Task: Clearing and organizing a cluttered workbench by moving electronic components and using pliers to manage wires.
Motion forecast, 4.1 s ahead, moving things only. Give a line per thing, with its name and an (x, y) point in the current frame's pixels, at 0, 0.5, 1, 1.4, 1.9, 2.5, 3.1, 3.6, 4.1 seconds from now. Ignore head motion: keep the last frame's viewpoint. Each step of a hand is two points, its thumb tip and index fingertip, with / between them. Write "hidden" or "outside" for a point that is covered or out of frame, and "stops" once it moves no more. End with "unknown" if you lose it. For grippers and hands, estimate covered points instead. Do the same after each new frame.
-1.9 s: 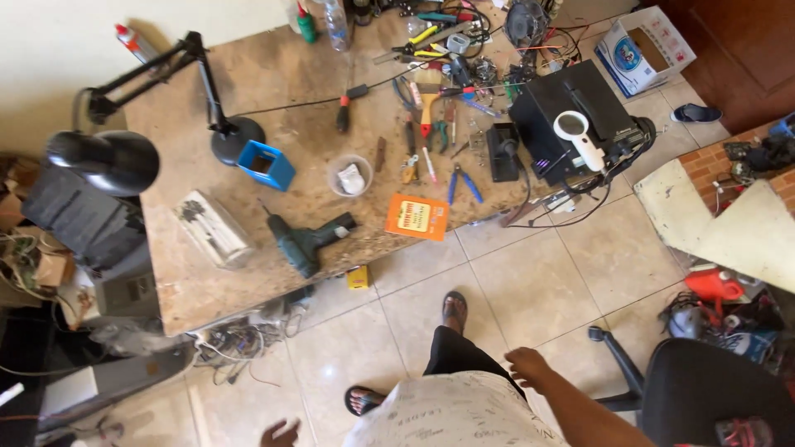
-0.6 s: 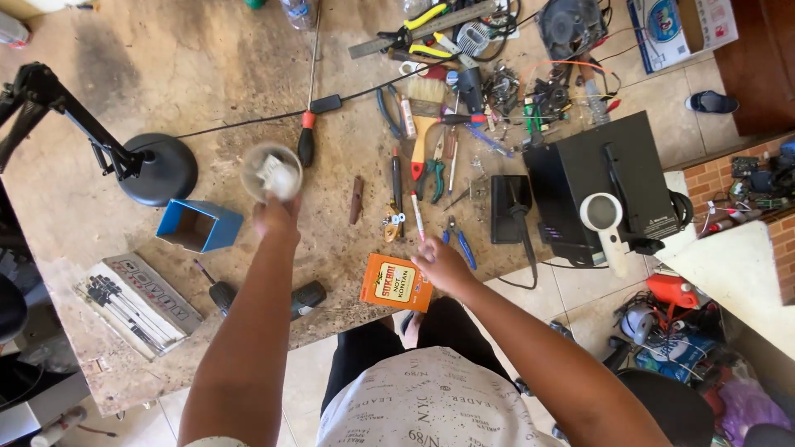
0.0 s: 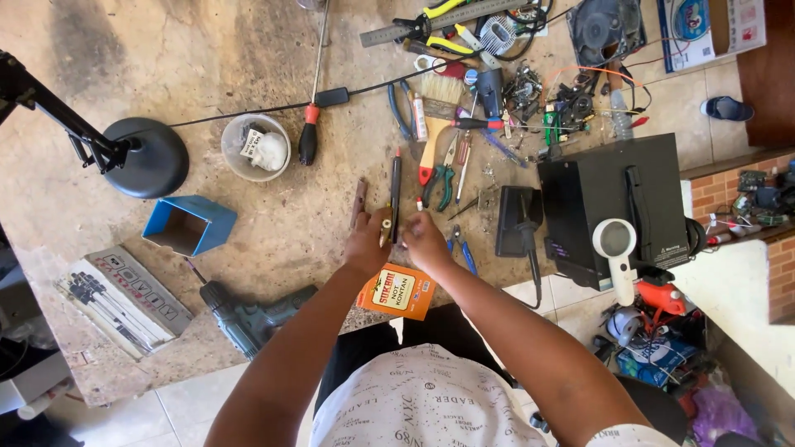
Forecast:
small tan circuit board: (385, 230) (384, 247) (343, 270) (360, 257) (385, 267) (400, 270) (538, 192) (605, 180) hidden
black desoldering pump: (396, 194) (401, 205) (381, 210) (398, 205) stops
left hand: (389, 244)/(390, 211) (386, 270)/(381, 231) (324, 249)/(342, 262) (323, 228)/(368, 235) (353, 241)/(394, 242) (369, 246)/(388, 238) (403, 230)/(423, 226) (353, 239)/(367, 240) (349, 241)/(360, 239)
right hand: (394, 232)/(400, 224) (410, 220)/(400, 226) (394, 244)/(389, 230) (370, 296)/(374, 236) (382, 270)/(388, 252) (394, 262)/(396, 250) (522, 196)/(529, 191) (597, 170)/(618, 166) (545, 103)/(552, 73)

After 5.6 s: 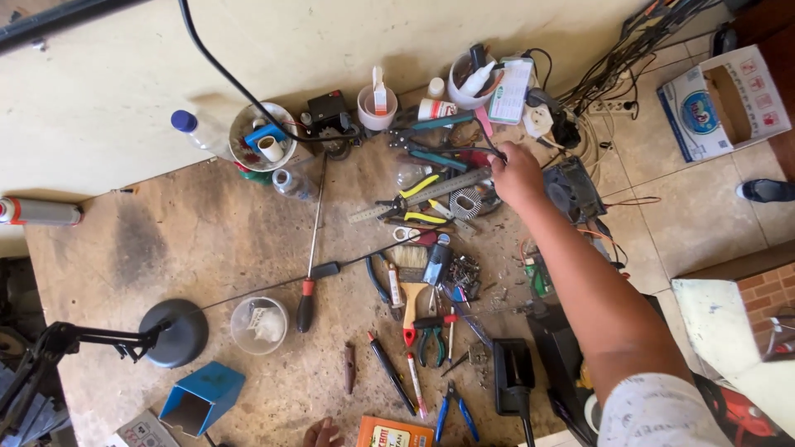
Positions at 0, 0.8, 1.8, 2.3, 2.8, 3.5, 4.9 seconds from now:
short black cable: (478, 151) outside outside outside outside outside outside
left hand: (326, 417)/(330, 422) outside unknown
right hand: (493, 154)/(498, 152) outside outside outside outside unknown

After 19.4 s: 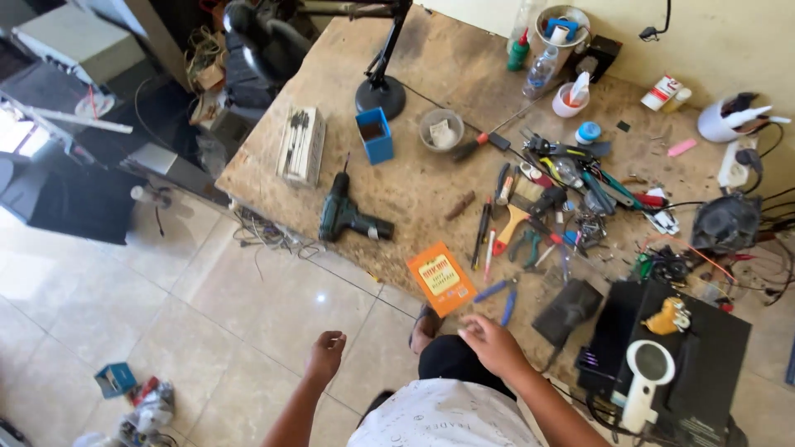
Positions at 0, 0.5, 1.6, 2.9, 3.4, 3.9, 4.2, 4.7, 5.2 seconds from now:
teal cordless drill: (344, 215) (343, 219) hidden (284, 189) stops
silver-white electronic unit: (301, 145) (301, 143) (271, 136) stops
green-handled wire stripper: (599, 186) (599, 186) (599, 186) (454, 195) (389, 170) (406, 174) (406, 172) (401, 157) (398, 156)
left hand: (342, 334)/(341, 334) (311, 194)/(284, 178) unknown
right hand: (460, 331)/(461, 323) (371, 242)/(383, 210) (508, 186)/(516, 181) (438, 207)/(474, 202) (380, 177)/(396, 168) (416, 178)/(399, 185) (414, 168)/(395, 173) (389, 165)/(416, 137) (389, 169)/(409, 139)

